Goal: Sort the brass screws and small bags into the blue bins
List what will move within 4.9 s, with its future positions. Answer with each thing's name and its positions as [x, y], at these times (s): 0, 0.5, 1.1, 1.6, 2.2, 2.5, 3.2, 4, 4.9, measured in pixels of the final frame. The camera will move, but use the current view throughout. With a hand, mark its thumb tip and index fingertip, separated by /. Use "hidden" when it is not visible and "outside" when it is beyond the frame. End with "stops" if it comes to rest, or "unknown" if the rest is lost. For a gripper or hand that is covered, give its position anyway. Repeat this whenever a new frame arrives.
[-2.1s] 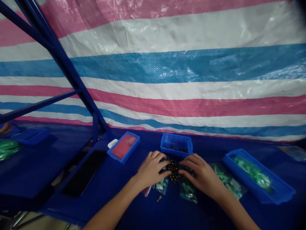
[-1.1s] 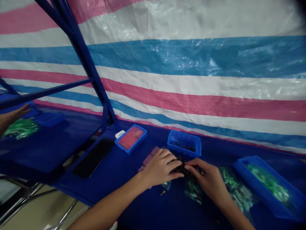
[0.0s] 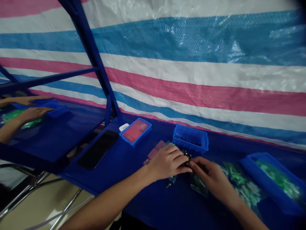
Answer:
striped plastic tarp: [196, 57] [196, 57] [203, 60] [204, 56] stops
left hand: [191, 170]/[186, 160] [181, 153]/[181, 146] [179, 151]/[180, 143] [183, 161]/[182, 150] [182, 160]/[181, 160] [182, 161]/[181, 158] [190, 164]/[187, 160] [187, 160]/[185, 158] [185, 159]/[182, 153]
right hand: [190, 164]/[189, 169] [194, 142]/[191, 133] [189, 116]/[189, 104] [194, 140]/[191, 133] [186, 163]/[186, 162] [189, 160]/[186, 159] [189, 160]/[188, 153] [189, 159]/[186, 160] [191, 158]/[189, 160]

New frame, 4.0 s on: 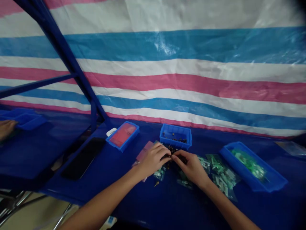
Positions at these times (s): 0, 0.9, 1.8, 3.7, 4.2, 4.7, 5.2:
left hand: [172, 158]/[171, 157] [170, 157]/[168, 152] [164, 151]/[164, 150] [170, 158]/[173, 155] [170, 159]/[171, 156] [166, 152]/[166, 147] [168, 160]/[167, 155]
right hand: [173, 156]/[172, 158] [175, 156]/[174, 157] [177, 155]/[176, 154] unknown

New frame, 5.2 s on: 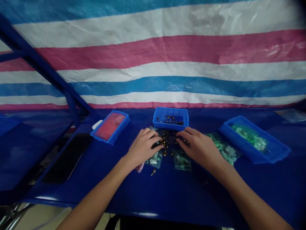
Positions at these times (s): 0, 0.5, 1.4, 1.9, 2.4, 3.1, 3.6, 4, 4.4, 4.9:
small brass screw: hidden hidden [166, 142] [188, 126] hidden hidden hidden hidden hidden hidden
small brass screw: hidden hidden hidden hidden hidden [168, 140] [166, 143] [168, 142] [180, 122] hidden
left hand: [164, 146]/[163, 141] [164, 148]/[163, 143] [166, 144]/[160, 145] [159, 138]/[162, 136] [160, 139]/[163, 138] [167, 146]/[167, 141] [166, 146]/[168, 145] [166, 146]/[168, 141] [163, 141]/[164, 137] [163, 142]/[164, 141]
right hand: [179, 139]/[177, 136] [170, 146]/[167, 142] [170, 144]/[167, 143] [189, 127]/[188, 126] [182, 137]/[183, 136] [171, 139]/[170, 141] [168, 143]/[169, 147] [170, 144]/[169, 145] [182, 126]/[182, 122] [173, 139]/[172, 137]

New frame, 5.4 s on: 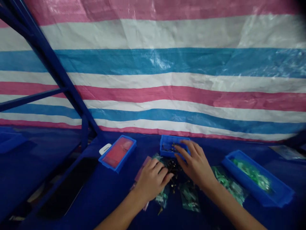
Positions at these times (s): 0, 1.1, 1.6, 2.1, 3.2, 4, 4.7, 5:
small brass screw: hidden hidden [172, 173] [173, 176] [187, 160] hidden hidden hidden
left hand: [171, 173]/[168, 172] [172, 179]/[169, 175] [171, 173]/[171, 172] [173, 178]/[173, 177] [164, 168]/[164, 168] [173, 179]/[172, 172] [173, 176]/[172, 174] [172, 173]/[169, 176]
right hand: [178, 152]/[175, 144] [181, 171]/[179, 169] [176, 178]/[173, 174] [175, 178]/[174, 181] [189, 164]/[186, 159] [180, 174]/[178, 171] [177, 177]/[173, 173] [174, 181]/[171, 180]

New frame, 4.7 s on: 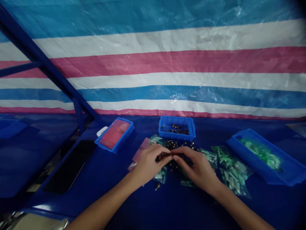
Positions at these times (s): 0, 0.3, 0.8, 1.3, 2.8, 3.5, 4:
left hand: [172, 156]/[171, 154] [170, 153]/[167, 156] [171, 157]/[171, 153] [161, 145]/[164, 141] [169, 156]/[177, 153] [163, 150]/[168, 146] [163, 151]/[169, 147]
right hand: [176, 157]/[172, 153] [172, 161]/[169, 160] [179, 155]/[174, 153] [189, 145]/[186, 141] [176, 155]/[176, 158] [183, 148]/[179, 145] [175, 156]/[169, 154]

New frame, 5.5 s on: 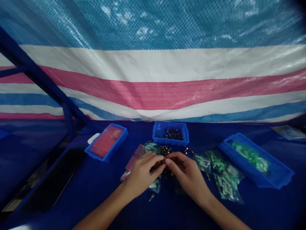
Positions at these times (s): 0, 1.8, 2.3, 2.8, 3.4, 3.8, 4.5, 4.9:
striped plastic tarp: [171, 51] [171, 51] [171, 51] [171, 51] [171, 51] [176, 25] stops
left hand: [164, 164]/[165, 162] [152, 154]/[154, 143] [148, 150]/[151, 140] [148, 150]/[152, 140] [151, 151]/[156, 144] [149, 151]/[155, 143] [155, 157]/[159, 151] [161, 163]/[161, 162]

